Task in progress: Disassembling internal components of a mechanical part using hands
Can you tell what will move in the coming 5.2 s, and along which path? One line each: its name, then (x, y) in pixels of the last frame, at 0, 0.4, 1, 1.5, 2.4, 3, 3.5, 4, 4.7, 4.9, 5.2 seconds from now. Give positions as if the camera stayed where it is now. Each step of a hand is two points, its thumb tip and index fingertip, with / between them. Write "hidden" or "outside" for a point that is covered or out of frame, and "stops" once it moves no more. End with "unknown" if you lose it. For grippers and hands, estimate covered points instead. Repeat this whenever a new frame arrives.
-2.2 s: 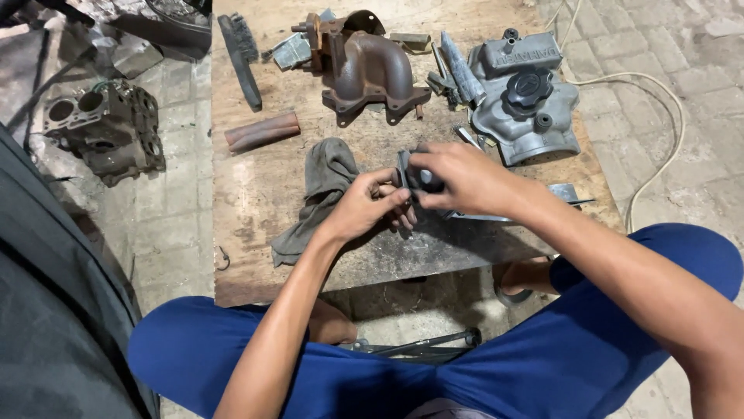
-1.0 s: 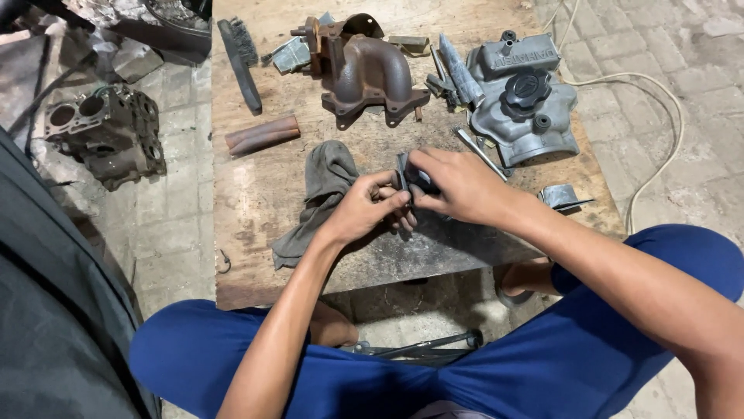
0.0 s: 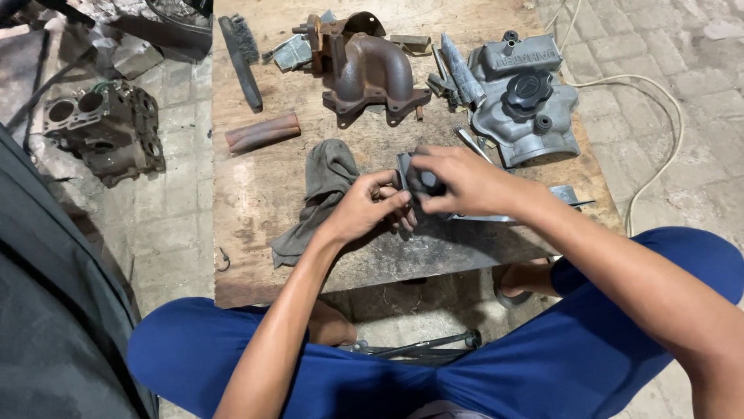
right hand: (427, 199)/(415, 179) (420, 193)/(410, 169) (429, 198)/(424, 180) (427, 190)/(414, 159) (421, 192)/(410, 163) (422, 202)/(403, 158) (420, 198)/(403, 163) (419, 193)/(405, 157) (419, 208)/(400, 163) stops

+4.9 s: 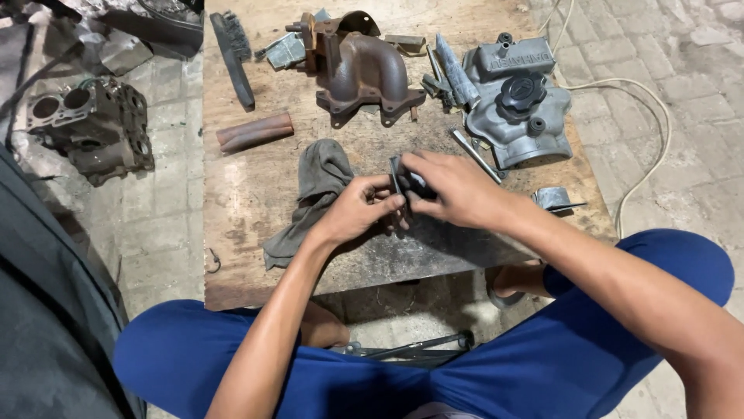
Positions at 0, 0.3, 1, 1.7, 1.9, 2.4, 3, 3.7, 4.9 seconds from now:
right hand: (411, 198)/(397, 160) (422, 208)/(399, 164) (423, 183)/(416, 161) (442, 191)/(432, 185) (431, 206)/(416, 187) (424, 208)/(423, 185) (413, 215)/(421, 187) (423, 211)/(409, 182) (413, 205)/(402, 180)

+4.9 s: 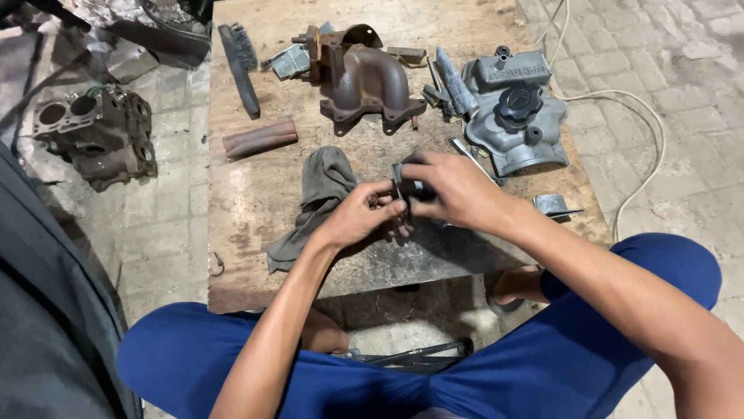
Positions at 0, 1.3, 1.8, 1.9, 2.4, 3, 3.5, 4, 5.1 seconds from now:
left hand: (404, 204)/(414, 188) (404, 206)/(412, 195) (402, 205)/(409, 196) (403, 205)/(410, 196) (405, 207)/(411, 199) (406, 206)/(410, 202) (409, 209)/(408, 206) stops
right hand: (414, 208)/(403, 183) (418, 207)/(401, 165) (415, 203)/(405, 170) (408, 197)/(404, 168) (414, 202)/(400, 171) (411, 210)/(394, 172) (414, 204)/(397, 173) (415, 202)/(395, 172) (422, 215)/(389, 181)

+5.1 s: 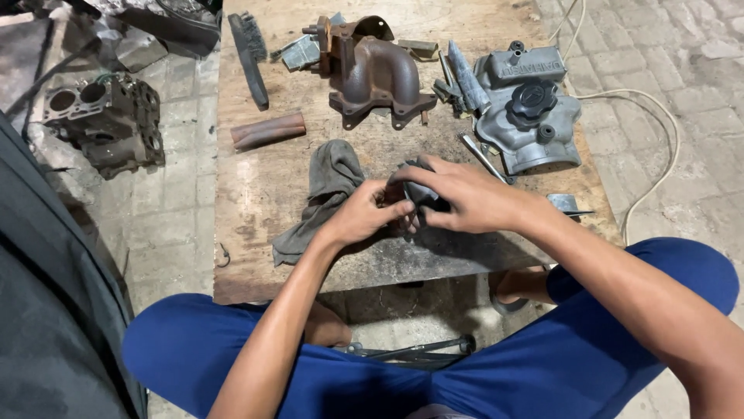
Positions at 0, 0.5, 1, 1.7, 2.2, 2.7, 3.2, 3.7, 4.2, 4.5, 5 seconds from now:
left hand: (417, 208)/(413, 208) (422, 210)/(415, 210) (418, 204)/(411, 207) (417, 204)/(410, 205) (418, 205)/(419, 200) (417, 204)/(417, 203) (417, 203)/(420, 199) (416, 203)/(424, 191) (416, 203)/(422, 192) stops
right hand: (429, 212)/(397, 177) (422, 204)/(402, 168) (418, 194)/(397, 169) (431, 215)/(399, 171) (435, 193)/(428, 180) (453, 192)/(442, 179) (456, 184)/(446, 175) (431, 192)/(438, 184) (445, 207)/(442, 196) (433, 208)/(437, 197) (430, 209)/(432, 197)

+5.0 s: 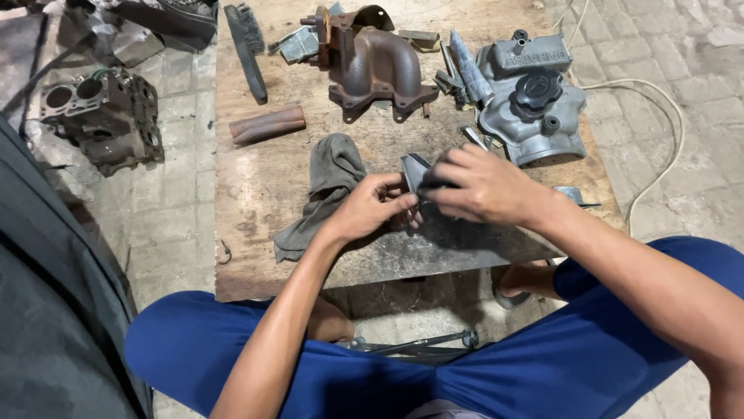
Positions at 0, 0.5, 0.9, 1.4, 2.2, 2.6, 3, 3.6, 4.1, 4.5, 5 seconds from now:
right hand: (434, 205)/(436, 193) (439, 213)/(439, 203) (435, 220)/(439, 211) (436, 201)/(433, 191) (428, 205)/(418, 171) (427, 213)/(421, 191) (418, 195)/(432, 186) (423, 198)/(433, 185) (425, 192)/(428, 177) (427, 192)/(426, 173) (430, 194)/(431, 178)

